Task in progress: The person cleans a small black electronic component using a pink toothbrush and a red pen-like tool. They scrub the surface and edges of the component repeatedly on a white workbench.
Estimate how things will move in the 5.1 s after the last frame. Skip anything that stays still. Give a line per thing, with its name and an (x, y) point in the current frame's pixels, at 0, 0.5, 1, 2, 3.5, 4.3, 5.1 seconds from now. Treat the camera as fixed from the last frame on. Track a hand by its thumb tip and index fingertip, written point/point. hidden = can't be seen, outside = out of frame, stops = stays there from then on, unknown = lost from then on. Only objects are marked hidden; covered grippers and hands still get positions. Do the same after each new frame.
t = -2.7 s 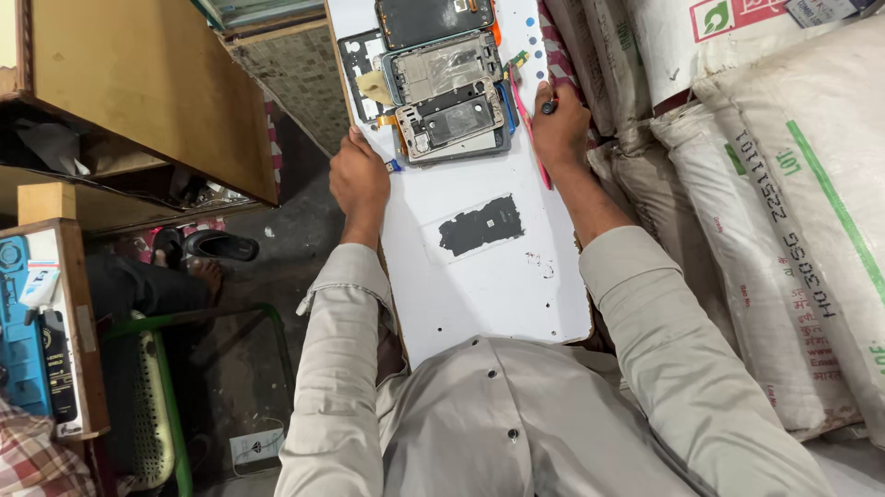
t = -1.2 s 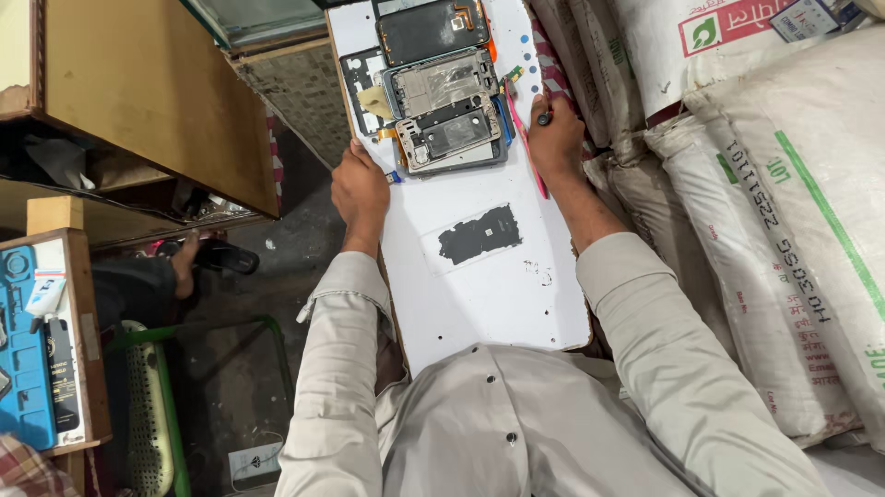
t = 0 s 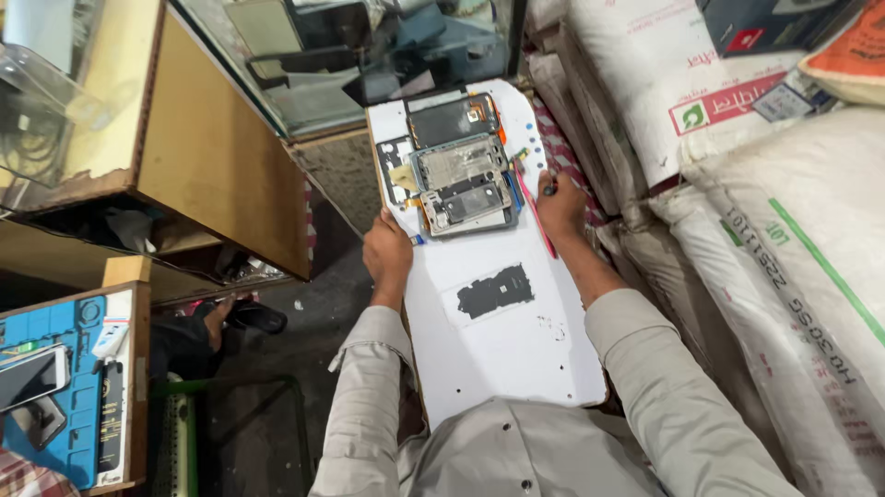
left hand: (386, 210)/(393, 222) (384, 209)/(391, 218) (381, 211)/(390, 226) (381, 207)/(389, 220) (382, 207)/(390, 219) (383, 209)/(390, 223) (448, 275)/(415, 252)

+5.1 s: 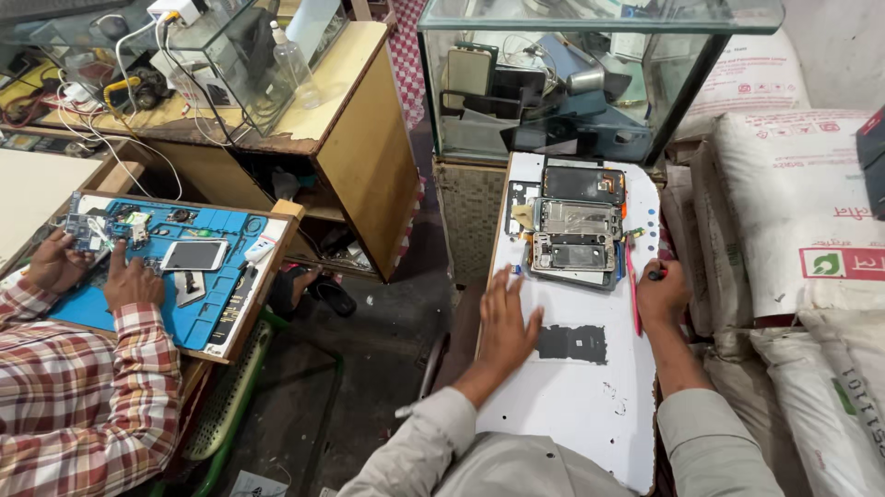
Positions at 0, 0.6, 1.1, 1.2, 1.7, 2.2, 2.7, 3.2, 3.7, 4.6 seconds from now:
red and black pen-like screwdriver: (658, 272) (638, 337) (639, 342) (640, 342) (651, 345) (656, 340) (650, 344) stops
left hand: (538, 311)/(517, 279) (558, 356)/(538, 308) (555, 365)/(539, 319) (555, 367)/(537, 322) (552, 361)/(536, 322) (553, 356)/(539, 314) (555, 356)/(540, 315) (553, 359)/(539, 317) (554, 358)/(541, 318) (548, 354)/(534, 315)
right hand: (655, 262)/(658, 266) (626, 320)/(641, 304) (627, 328)/(636, 316) (630, 330)/(637, 317) (645, 331)/(647, 317) (649, 325)/(654, 312) (642, 333)/(645, 318) (638, 332)/(644, 317) (641, 331)/(646, 319) (635, 328)/(639, 314)

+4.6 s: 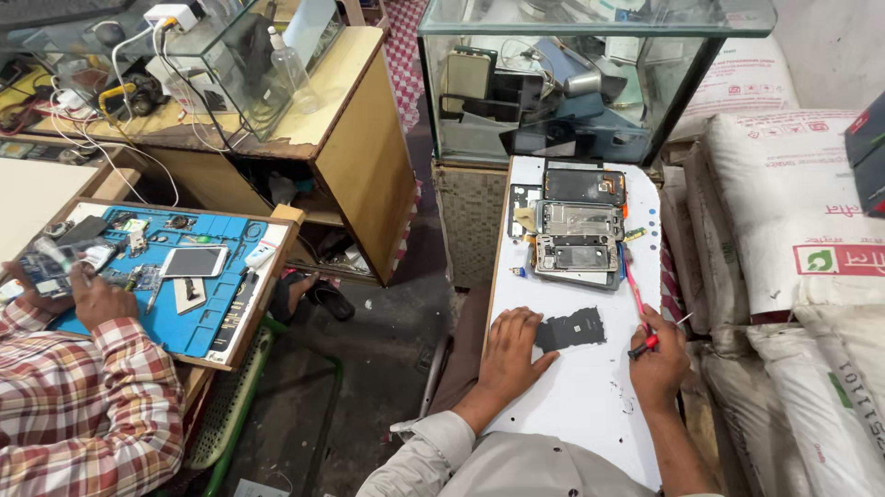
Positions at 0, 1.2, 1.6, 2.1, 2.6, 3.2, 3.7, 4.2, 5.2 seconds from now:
pink toothbrush: (635, 290) (641, 297) (630, 301) (591, 333) (600, 346) (612, 335) (620, 337) (631, 340) (619, 350)
red and black pen-like screwdriver: (651, 341) (671, 347) (664, 345) (627, 359) (619, 384) (624, 377) (626, 378) (634, 380) (624, 394)
right hand: (640, 328)/(644, 314) (655, 331)/(663, 319) (648, 332)/(657, 320) (602, 348)/(611, 341) (599, 365)/(611, 372) (604, 359)/(616, 371) (608, 360)/(620, 372) (623, 359)/(633, 374) (612, 370)/(624, 386)

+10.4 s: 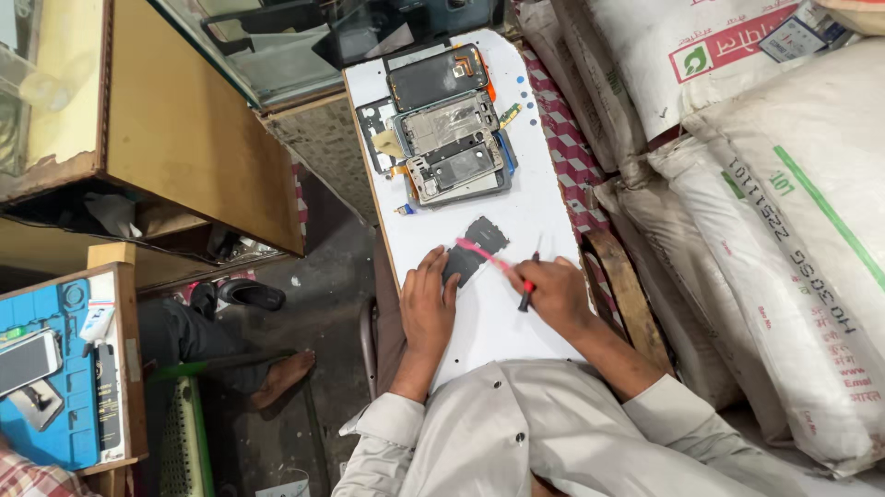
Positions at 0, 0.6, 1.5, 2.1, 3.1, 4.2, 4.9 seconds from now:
flat black electronic component: (473, 251) (472, 252) (473, 251) (494, 268) (492, 274) (491, 267) (489, 266)
pink toothbrush: (498, 262) (495, 268) (526, 232) (536, 257) (573, 280) (547, 276) (531, 291)
red and black pen-like screwdriver: (530, 283) (529, 289) (557, 264) (567, 293) (617, 295) (579, 302) (568, 312)
left hand: (457, 276)/(444, 255) (459, 278)/(440, 248) (460, 278)/(441, 250) (466, 277)/(459, 255) (462, 269)/(453, 254) (486, 286)/(450, 250) (487, 285)/(450, 249)
right hand: (512, 267)/(529, 278) (514, 276)/(523, 280) (532, 251)/(542, 253) (545, 278)/(558, 283) (587, 294)/(605, 295) (564, 292)/(580, 296) (547, 305)/(561, 308)

